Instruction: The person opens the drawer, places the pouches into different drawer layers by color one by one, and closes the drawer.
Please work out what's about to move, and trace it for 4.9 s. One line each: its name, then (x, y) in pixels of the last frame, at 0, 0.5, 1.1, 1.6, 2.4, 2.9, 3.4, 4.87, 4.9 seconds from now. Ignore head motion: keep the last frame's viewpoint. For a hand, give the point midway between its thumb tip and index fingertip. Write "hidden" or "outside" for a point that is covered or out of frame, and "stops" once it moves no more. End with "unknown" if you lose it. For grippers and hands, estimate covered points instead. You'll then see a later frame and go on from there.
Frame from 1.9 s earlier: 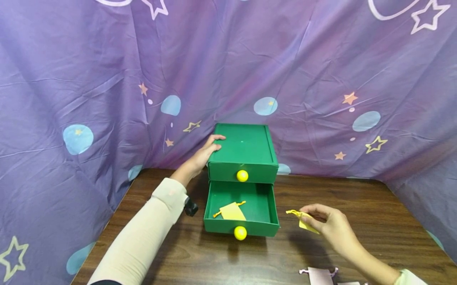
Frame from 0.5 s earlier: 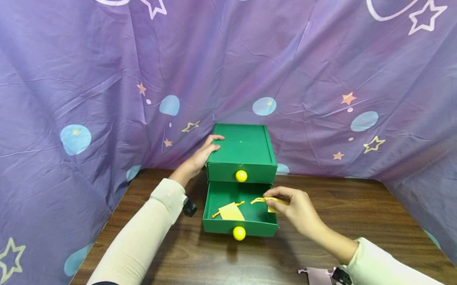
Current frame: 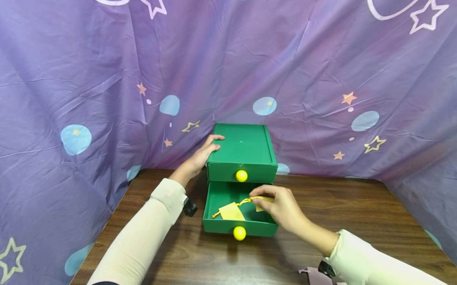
yellow drawstring pouch: (262, 203) (259, 202) (258, 198) (251, 202) (252, 211) stops
right hand: (258, 197) (253, 198) (252, 194) (246, 198) (244, 201) (246, 202) (250, 207) (246, 235) (245, 235)

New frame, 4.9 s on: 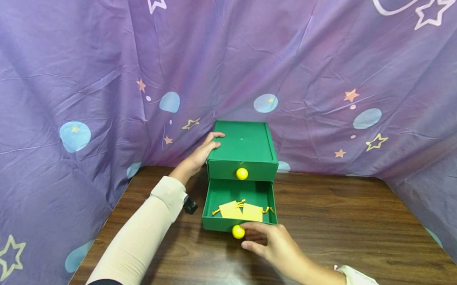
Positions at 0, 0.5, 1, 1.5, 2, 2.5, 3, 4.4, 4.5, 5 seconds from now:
green drawer with yellow knob: (239, 211) (239, 212) (240, 211) (241, 208) (241, 206) (241, 203) (241, 200) (241, 190) stops
right hand: (246, 234) (245, 233) (244, 228) (247, 224) (247, 221) (247, 216) (247, 210) (247, 194) (247, 194) (247, 189)

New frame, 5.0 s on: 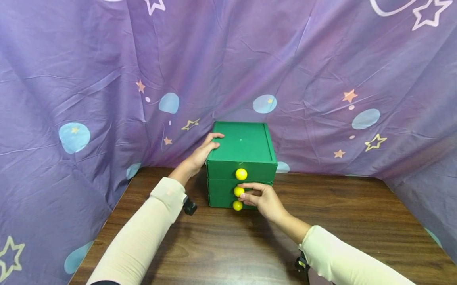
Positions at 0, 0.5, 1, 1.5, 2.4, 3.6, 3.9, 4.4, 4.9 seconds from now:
right hand: (246, 190) (247, 190) (251, 196) (248, 203) (244, 204) (241, 204) (241, 205) (242, 209) (242, 215)

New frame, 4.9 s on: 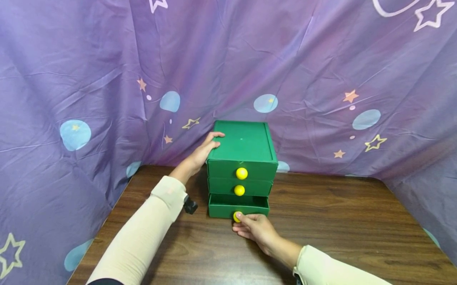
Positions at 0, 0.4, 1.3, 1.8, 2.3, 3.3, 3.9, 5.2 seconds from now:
green drawer with yellow knob: (239, 208) (239, 211) (239, 216) (239, 220) stops
right hand: (242, 214) (242, 220) (242, 231) (242, 238) (242, 240) (250, 252) (265, 254) (295, 251)

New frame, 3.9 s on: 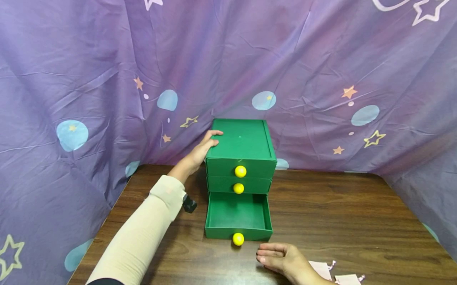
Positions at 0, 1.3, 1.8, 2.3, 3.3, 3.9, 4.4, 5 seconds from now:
pink drawstring pouch: (321, 271) (321, 271) (321, 271) (321, 271) (318, 277) (313, 271) (303, 261) (292, 255)
right hand: (265, 252) (295, 248) (311, 255) (316, 271) (315, 266) (310, 258) (300, 249) (290, 241)

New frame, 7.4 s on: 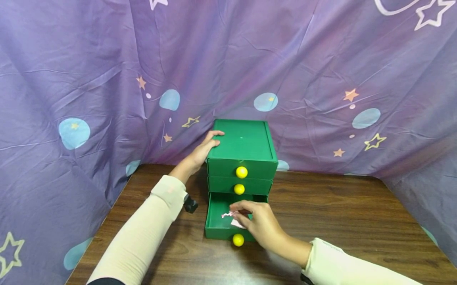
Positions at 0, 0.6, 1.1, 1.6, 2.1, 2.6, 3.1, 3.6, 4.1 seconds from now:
pink drawstring pouch: (239, 221) (231, 216) (227, 214) (226, 218) stops
right hand: (238, 212) (229, 207) (227, 204) (226, 207) (226, 207) (226, 207) (226, 205) (229, 207) (238, 209)

